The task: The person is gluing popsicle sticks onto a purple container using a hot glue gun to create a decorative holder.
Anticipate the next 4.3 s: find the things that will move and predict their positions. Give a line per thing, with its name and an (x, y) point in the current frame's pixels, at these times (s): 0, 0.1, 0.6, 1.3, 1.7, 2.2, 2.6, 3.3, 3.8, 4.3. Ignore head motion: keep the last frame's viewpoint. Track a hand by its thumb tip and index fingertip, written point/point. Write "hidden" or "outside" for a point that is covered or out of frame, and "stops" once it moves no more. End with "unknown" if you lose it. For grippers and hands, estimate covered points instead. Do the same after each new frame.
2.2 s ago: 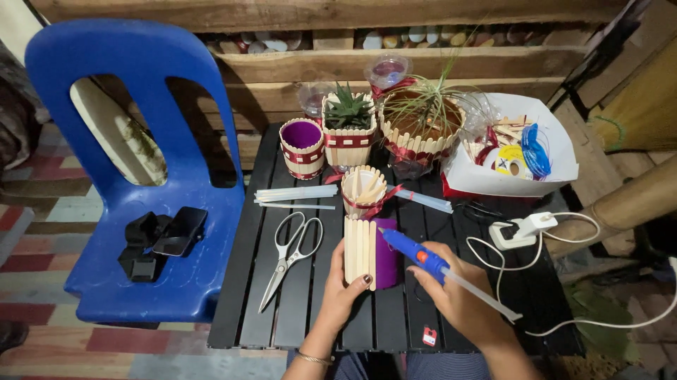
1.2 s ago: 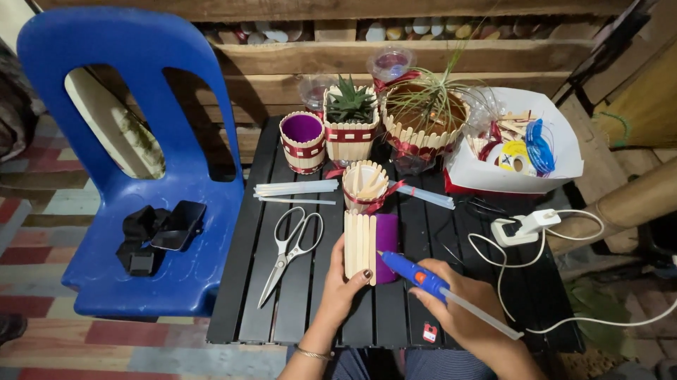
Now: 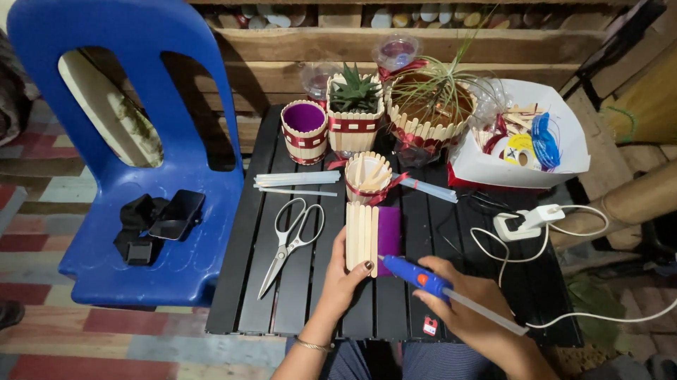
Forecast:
blue hot glue gun: (418, 277) (418, 282) (420, 278) (421, 290) (418, 287) (417, 291) (417, 259) (419, 242) (416, 276) (415, 284)
right hand: (420, 295)/(422, 262) (419, 298)/(420, 269) (421, 294)/(422, 266) (422, 307)/(422, 277) (420, 305)/(419, 274) (419, 309)/(417, 280) (418, 281)/(422, 252) (417, 265)/(424, 238) (417, 295)/(421, 264) (416, 304)/(419, 276)

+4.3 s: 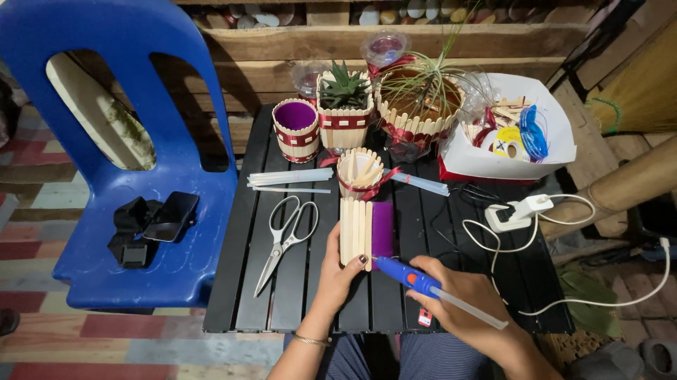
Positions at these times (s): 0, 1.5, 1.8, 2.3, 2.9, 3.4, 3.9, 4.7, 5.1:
blue hot glue gun: (408, 277) (431, 267) (429, 249) (415, 239) (413, 277) (413, 285) (412, 289) (421, 232) (444, 229)
right hand: (410, 296)/(412, 269) (427, 283)/(434, 263) (428, 267)/(425, 239) (409, 260)/(418, 230) (409, 296)/(416, 263) (412, 303)/(418, 269) (412, 309)/(418, 270) (414, 252)/(426, 217) (435, 248)/(444, 225)

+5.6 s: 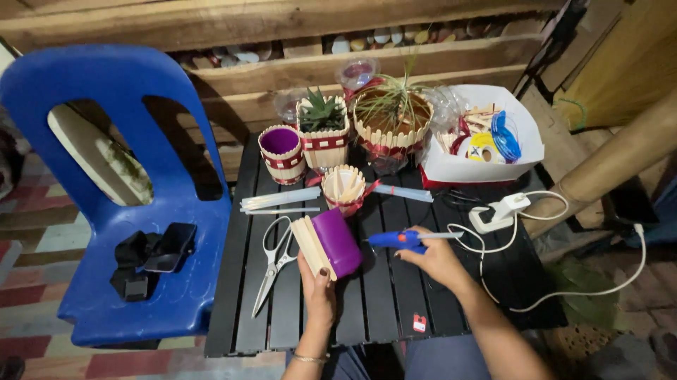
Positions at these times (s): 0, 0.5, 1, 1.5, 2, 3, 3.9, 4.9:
wooden popsicle stick: hidden hidden hidden hidden hidden (379, 188) (366, 169) (369, 254)
left hand: (323, 269)/(309, 239) (332, 268)/(309, 242) (337, 270)/(311, 241) (336, 265)/(312, 239) stops
right hand: (397, 255)/(402, 243) (473, 259)/(475, 250) (357, 184)/(352, 184) (340, 187)/(340, 198) (350, 204)/(348, 200) (408, 163)/(398, 165) (376, 141)/(381, 156) (378, 222)/(360, 210)

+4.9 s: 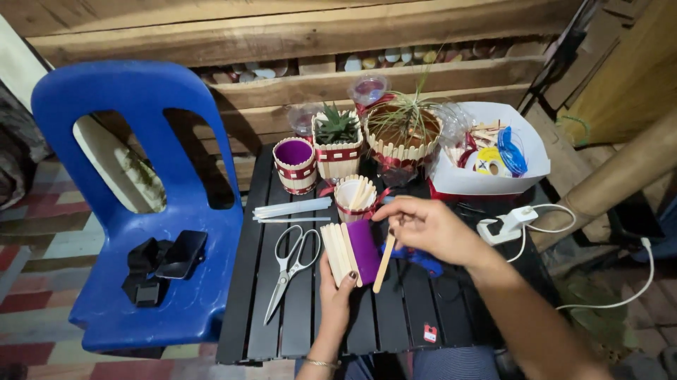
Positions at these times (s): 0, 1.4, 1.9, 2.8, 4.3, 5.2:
wooden popsicle stick: (384, 263) (365, 258) (364, 258) (364, 258) (358, 253) (358, 254)
right hand: (392, 232)/(375, 220) (360, 228)/(357, 187) (358, 227)/(358, 185) (359, 227)/(356, 192) (366, 287)/(349, 215) (367, 288)/(350, 220)

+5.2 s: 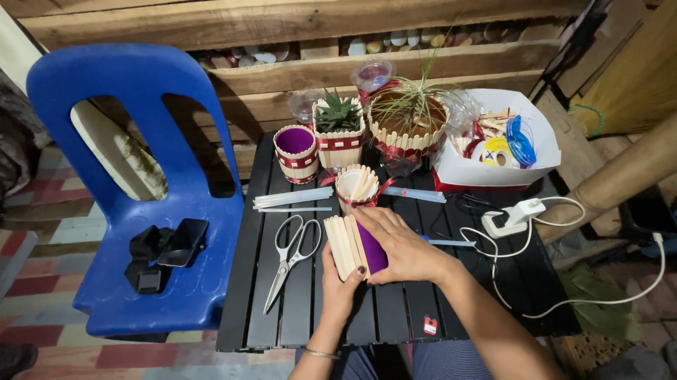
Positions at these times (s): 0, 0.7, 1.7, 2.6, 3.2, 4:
right hand: (368, 281)/(352, 212) (369, 282)/(353, 206) (364, 253)/(350, 203) (367, 224)/(359, 223) stops

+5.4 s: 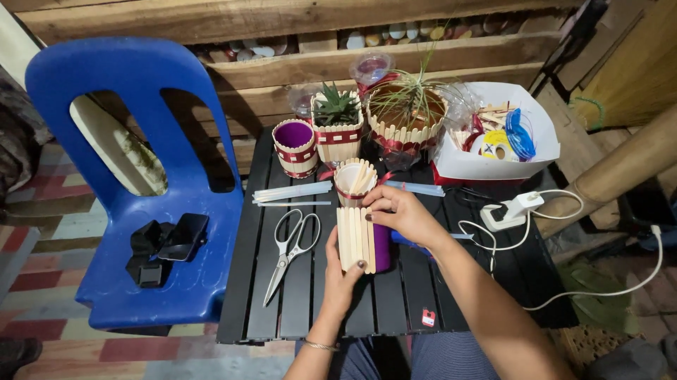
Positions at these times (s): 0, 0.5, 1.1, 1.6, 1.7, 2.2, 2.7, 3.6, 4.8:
left hand: (362, 261)/(337, 227) (369, 265)/(338, 227) (371, 266)/(339, 228) (361, 263)/(335, 225) (376, 269)/(334, 225) (382, 272)/(333, 225) (382, 272)/(335, 225) (382, 270)/(329, 224) (371, 266)/(332, 226)
right hand: (370, 216)/(364, 206) (373, 218)/(363, 207) (367, 215)/(364, 220) (369, 207)/(366, 208) (369, 206)/(366, 207) (376, 207)/(364, 205) (375, 209)/(369, 209) (364, 239)/(364, 207) (359, 240)/(349, 210)

